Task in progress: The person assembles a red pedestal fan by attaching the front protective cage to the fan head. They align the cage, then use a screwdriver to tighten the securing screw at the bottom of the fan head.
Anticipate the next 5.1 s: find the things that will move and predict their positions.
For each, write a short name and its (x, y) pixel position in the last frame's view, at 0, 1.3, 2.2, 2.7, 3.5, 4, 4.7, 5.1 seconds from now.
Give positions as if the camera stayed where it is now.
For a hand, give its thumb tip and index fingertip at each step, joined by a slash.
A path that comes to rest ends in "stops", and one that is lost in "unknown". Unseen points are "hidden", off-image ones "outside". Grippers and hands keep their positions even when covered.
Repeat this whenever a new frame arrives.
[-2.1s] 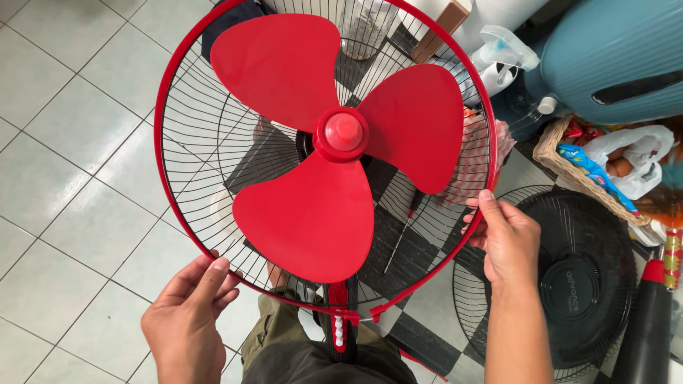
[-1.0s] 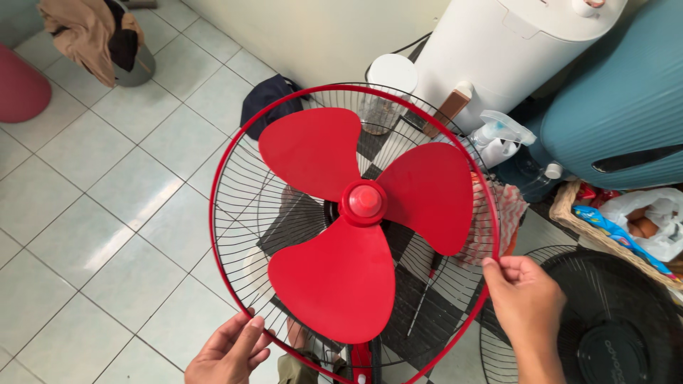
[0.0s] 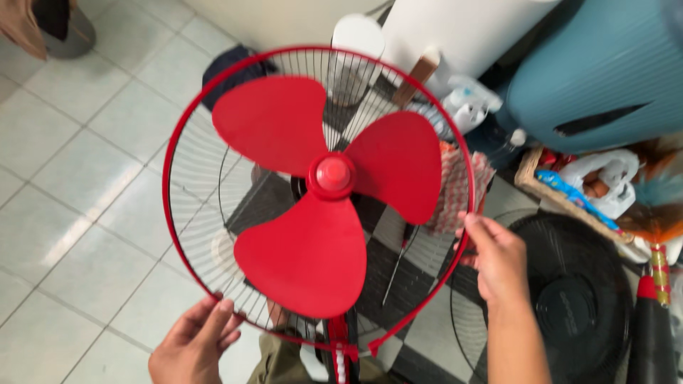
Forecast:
red plastic fan guard ring: (319, 198) (324, 185) (329, 176) (328, 180) (331, 181) (333, 183) (333, 176) (334, 178)
screwdriver with black and red handle: (401, 256) (401, 256) (435, 288) (453, 306) (428, 298) (433, 301) (435, 303) (459, 314)
left hand: (226, 304)/(219, 302) (222, 294)/(219, 292) (228, 286)/(224, 286) (227, 289)/(222, 288) (211, 292)/(225, 291) (211, 289)/(218, 293) (364, 338)/(364, 336) (361, 337)/(363, 337)
right hand: (471, 219)/(463, 216) (483, 222)/(469, 224) (420, 286)/(420, 278) (437, 308)/(428, 310) (424, 299)/(404, 293) (420, 297)/(406, 305) (440, 292)/(421, 296) (478, 304)/(459, 306)

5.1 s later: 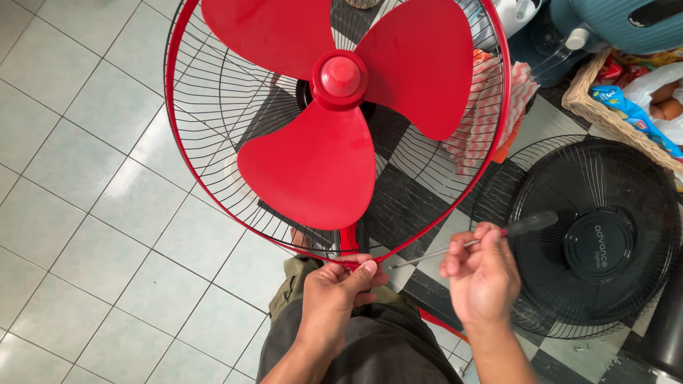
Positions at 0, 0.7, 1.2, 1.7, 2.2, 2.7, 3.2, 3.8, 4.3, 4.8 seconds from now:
screwdriver with black and red handle: (476, 241) (469, 248) (470, 252) (466, 252) (460, 250) (450, 246) (443, 245) (446, 250) (435, 255) (438, 250)
left hand: (368, 262)/(371, 262) (370, 261)/(372, 259) (373, 264)/(372, 256) (372, 268)/(369, 254) (343, 256)/(371, 252) (346, 260)/(367, 253) (334, 260)/(372, 253) (316, 261)/(348, 259) (310, 258)/(334, 256) (317, 254)/(340, 242)
right hand: (499, 231)/(477, 234) (494, 242)/(471, 245) (491, 247)/(467, 249) (486, 245)/(464, 247) (483, 244)/(462, 247) (471, 239)/(455, 242) (457, 239)/(444, 238) (535, 235)/(467, 230) (478, 260)/(475, 248) (474, 264)/(471, 248)

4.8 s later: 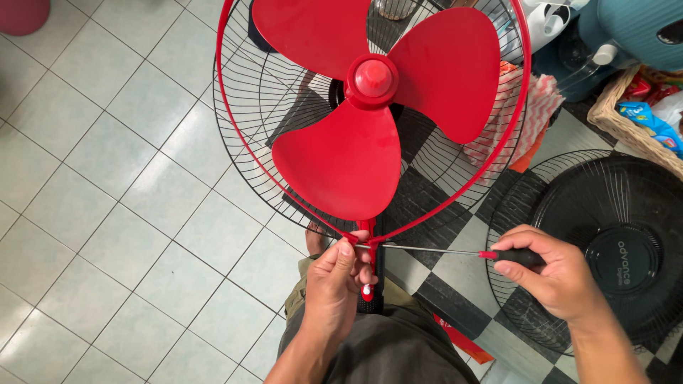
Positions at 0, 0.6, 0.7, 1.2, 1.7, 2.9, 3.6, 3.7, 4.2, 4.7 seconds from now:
red plastic fan guard ring: (372, 83) (367, 73) (361, 71) (363, 71) (367, 69) (364, 75) (370, 74) (369, 73) (370, 74) (361, 78)
screwdriver with black and red handle: (463, 252) (450, 254) (451, 256) (446, 250) (445, 248) (407, 195) (410, 190) (411, 190) (409, 191) (436, 187)
left hand: (343, 243)/(366, 235) (335, 238)/(355, 227) (335, 236)/(354, 225) (328, 232)/(349, 228) (333, 234)/(351, 223) (366, 246)/(366, 228) (355, 246)/(359, 239) (355, 246)/(358, 237) (349, 234)/(360, 225) (364, 244)/(361, 223)
right hand: (499, 269)/(497, 253) (491, 271)/(485, 258) (490, 270)/(483, 262) (481, 269)/(483, 248) (480, 261)/(477, 248) (387, 238)/(380, 239) (389, 236)/(383, 233) (389, 235)/(384, 232) (388, 236)/(382, 233) (401, 232)/(392, 230)

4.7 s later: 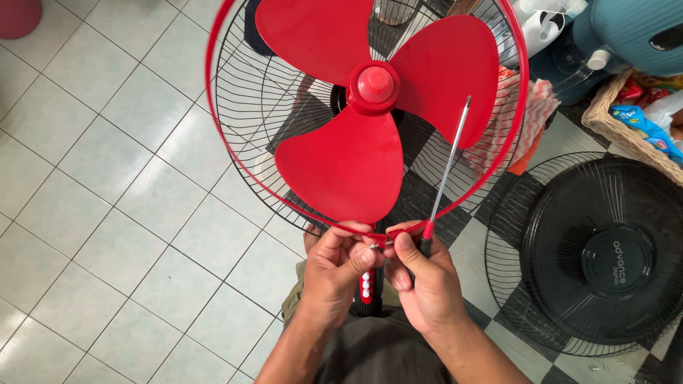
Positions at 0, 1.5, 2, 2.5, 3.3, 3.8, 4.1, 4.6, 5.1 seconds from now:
red plastic fan guard ring: (367, 85) (346, 82) (345, 83) (351, 84) (350, 85) (351, 81) (344, 82) (336, 81) (339, 79)
screwdriver with black and red handle: (441, 192) (468, 245) (464, 245) (468, 245) (460, 236) (458, 239) (458, 238) (458, 234) (457, 226)
left hand: (370, 249)/(367, 229) (341, 227)/(337, 202) (345, 229)/(342, 203) (346, 230)/(342, 199) (339, 228)/(317, 190) stops
right hand: (406, 237)/(397, 235) (501, 256)/(503, 250) (495, 254)/(499, 248) (500, 255)/(511, 240) (504, 247)/(499, 235) (507, 244)/(498, 237) (507, 246)/(501, 236) (507, 232)/(497, 230) (517, 221)/(504, 217)

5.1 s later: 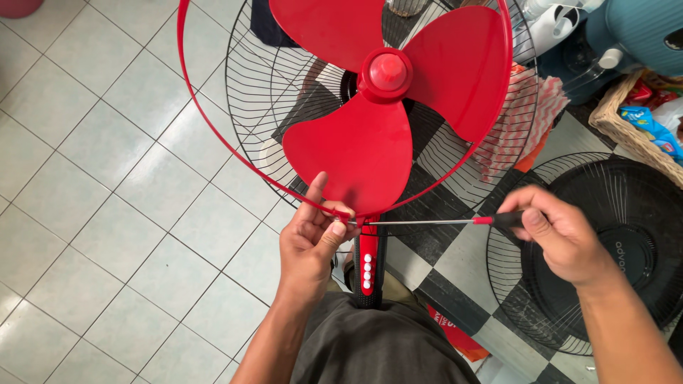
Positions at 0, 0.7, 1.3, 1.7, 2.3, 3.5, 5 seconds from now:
red plastic fan guard ring: (346, 68) (358, 72) (363, 81) (370, 79) (344, 74) (368, 109) (375, 94)
screwdriver with black and red handle: (459, 222) (464, 217) (470, 218) (476, 224) (509, 251) (468, 246) (468, 246)
left hand: (344, 220)/(322, 177) (353, 216)/(332, 173) (359, 222)/(336, 179) (367, 227)/(341, 183) (367, 238)/(355, 197) (333, 243)/(343, 251) (286, 207)/(284, 212)
right hand: (521, 218)/(507, 214) (533, 212)/(521, 212) (542, 219)/(527, 217) (543, 230)/(530, 234) (509, 289)/(495, 288) (507, 143)/(533, 120) (521, 141)/(527, 137)

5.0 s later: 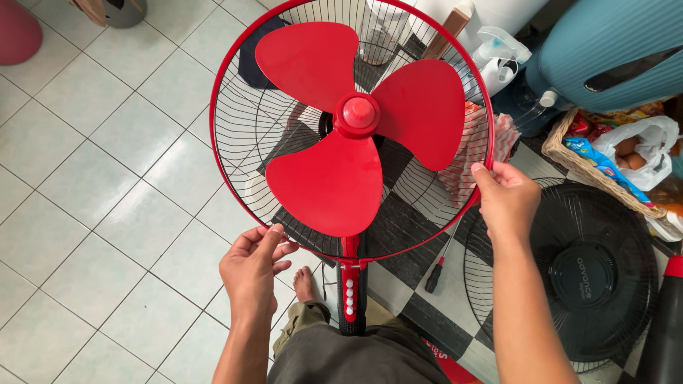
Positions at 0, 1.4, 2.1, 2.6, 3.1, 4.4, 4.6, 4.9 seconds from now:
red plastic fan guard ring: (352, 126) (348, 129) (355, 142) (361, 137) (357, 142) (361, 133) stops
left hand: (276, 225)/(273, 230) (267, 222)/(270, 228) (261, 216)/(269, 232) (221, 164)/(222, 175) (230, 55)/(216, 39) outside outside outside
right hand: (476, 164)/(481, 161) (490, 133)/(485, 151) (490, 125)/(485, 144) (487, 129)/(485, 145) (482, 129)/(479, 145) (492, 119)/(485, 139) (491, 119)/(485, 137) (486, 119)/(483, 135)

